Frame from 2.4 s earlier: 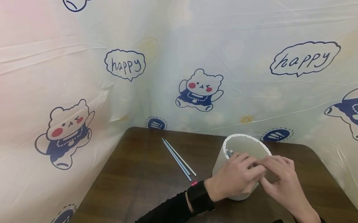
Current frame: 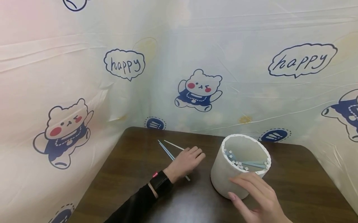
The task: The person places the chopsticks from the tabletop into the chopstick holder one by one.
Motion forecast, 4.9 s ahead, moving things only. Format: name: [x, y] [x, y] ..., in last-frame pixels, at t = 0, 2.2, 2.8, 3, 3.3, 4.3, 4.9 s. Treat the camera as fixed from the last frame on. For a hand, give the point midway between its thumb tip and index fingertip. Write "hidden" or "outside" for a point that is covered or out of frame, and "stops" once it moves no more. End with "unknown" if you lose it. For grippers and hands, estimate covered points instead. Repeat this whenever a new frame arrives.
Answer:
pale green chopstick: [184, 149] [250, 158] hidden hidden hidden hidden hidden
left hand: [201, 158] [284, 179] [260, 165] [259, 166] [260, 171] [184, 167] [186, 168]
right hand: [229, 190] [255, 163] [253, 165] [252, 164] [255, 166] [202, 199] [198, 200]

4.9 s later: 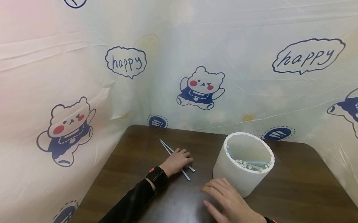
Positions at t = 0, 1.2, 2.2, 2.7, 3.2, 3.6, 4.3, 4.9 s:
light blue chopstick: [178, 155] [182, 140] [237, 191] [267, 170] [262, 160] hidden hidden hidden
left hand: [189, 166] [196, 146] outside [302, 205] [277, 168] [261, 160] [256, 157] [203, 156]
right hand: [200, 199] [209, 185] [232, 187] unknown

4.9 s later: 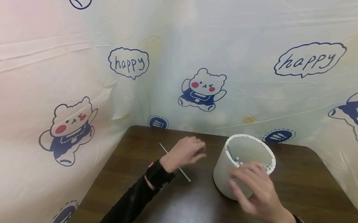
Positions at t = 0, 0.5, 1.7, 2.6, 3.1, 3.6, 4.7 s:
light blue chopstick: [175, 162] [175, 162] [174, 151] [221, 195] [240, 199] [262, 164] hidden
left hand: [204, 157] [184, 178] [187, 160] outside outside [281, 187] [254, 155]
right hand: [232, 180] [210, 194] [225, 181] [217, 184] [228, 188] [252, 160] [247, 156]

